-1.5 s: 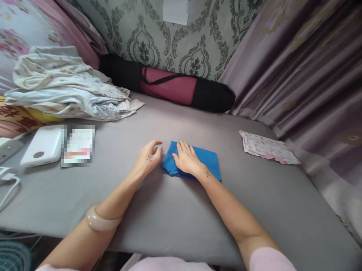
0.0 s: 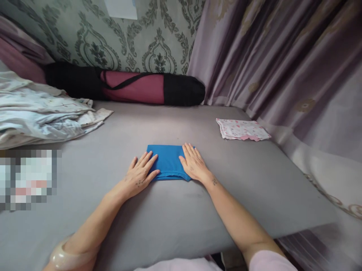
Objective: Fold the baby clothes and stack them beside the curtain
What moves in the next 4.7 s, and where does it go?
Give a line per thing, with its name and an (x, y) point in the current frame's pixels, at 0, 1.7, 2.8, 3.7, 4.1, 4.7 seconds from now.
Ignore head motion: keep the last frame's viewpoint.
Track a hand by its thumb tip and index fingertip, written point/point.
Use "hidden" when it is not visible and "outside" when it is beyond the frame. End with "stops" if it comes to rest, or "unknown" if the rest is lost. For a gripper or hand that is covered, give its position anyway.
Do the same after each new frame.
folded blue garment: (170, 162) (196, 155) (244, 128) (241, 127) stops
left hand: (158, 170)/(158, 156) (196, 146)/(182, 129) (232, 129)/(235, 119) (173, 148)/(172, 142) (149, 164)/(153, 156) (108, 168)/(115, 168)
right hand: (181, 157)/(183, 146) (218, 153)/(219, 151) (264, 131)/(259, 125) (235, 141)/(230, 135) (208, 151)/(203, 146) (167, 168)/(160, 163)

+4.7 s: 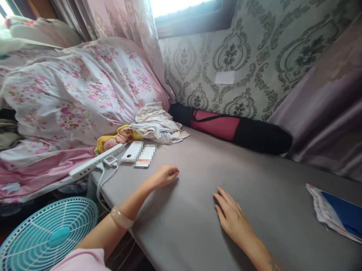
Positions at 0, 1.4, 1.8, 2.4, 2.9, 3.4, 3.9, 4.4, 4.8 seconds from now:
white patterned baby shirt: (157, 121) hidden (163, 121) (192, 130) (215, 155) (225, 167) (250, 196) (239, 204) (238, 203)
right hand: (219, 206)/(213, 196) (211, 204)/(204, 194) (211, 204)/(204, 195) (212, 204)/(203, 195) (211, 206)/(204, 198) (257, 187)/(255, 181) (311, 194)/(291, 193) (277, 193)/(274, 194) (276, 191)/(274, 192)

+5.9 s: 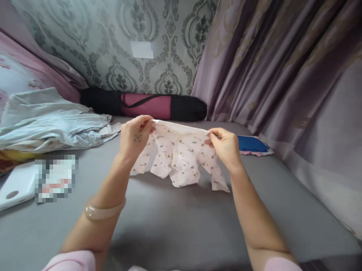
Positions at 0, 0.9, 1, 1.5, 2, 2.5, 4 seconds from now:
white patterned baby shirt: (179, 153) (174, 132) (176, 131) (170, 152) (178, 162) (180, 139) (177, 143)
left hand: (152, 123)/(154, 122) (141, 101)/(143, 99) (143, 103)/(145, 103) (145, 104)/(147, 109) (156, 128)/(153, 130) (157, 110)/(157, 113) (151, 106)/(150, 107)
right hand: (208, 133)/(206, 134) (210, 113)/(205, 113) (209, 114)/(205, 114) (213, 122)/(209, 123) (204, 131)/(202, 132) (205, 125)/(203, 124) (210, 116)/(206, 116)

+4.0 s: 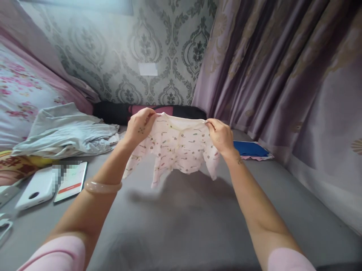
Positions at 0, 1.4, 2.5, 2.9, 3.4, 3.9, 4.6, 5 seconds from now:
white patterned baby shirt: (179, 147) (174, 190) (176, 169) stops
left hand: (156, 115)/(156, 116) (160, 153)/(159, 155) (185, 150)/(189, 150) (192, 155)/(192, 150) (194, 155)/(192, 150) (198, 160)/(194, 150) stops
right hand: (207, 122)/(204, 122) (192, 157)/(192, 160) (199, 138)/(195, 146) (203, 147)/(205, 156) (221, 158)/(224, 160) (225, 163)/(226, 162) (219, 157)/(216, 153) (207, 163)/(207, 158)

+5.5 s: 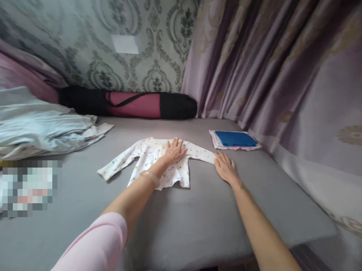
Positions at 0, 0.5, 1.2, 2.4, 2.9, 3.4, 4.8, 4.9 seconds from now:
left hand: (186, 149)/(182, 141) (130, 148)/(128, 145) (115, 158)/(115, 159) (99, 149)/(97, 148) (100, 151)/(99, 148) (96, 150)/(100, 148) (111, 151)/(106, 146) (109, 150)/(103, 145)
right hand: (216, 160)/(214, 153) (215, 159)/(214, 153) (169, 146)/(166, 145) (142, 143)/(145, 139) (139, 146)/(142, 139) unknown

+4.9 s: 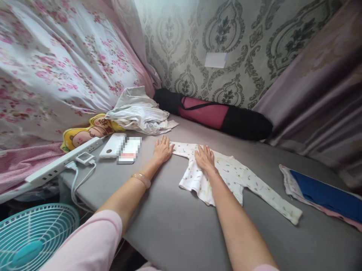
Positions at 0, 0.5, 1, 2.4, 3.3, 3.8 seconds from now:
left hand: (173, 145)/(169, 139) (173, 149)/(175, 147) (184, 172)/(179, 174) (186, 174)/(181, 172) (223, 208)/(224, 209) (251, 248)/(250, 221)
right hand: (196, 151)/(199, 146) (227, 164)/(222, 160) (246, 199)/(245, 206) (247, 210)/(239, 200) (251, 192)/(245, 187) (255, 186)/(247, 183)

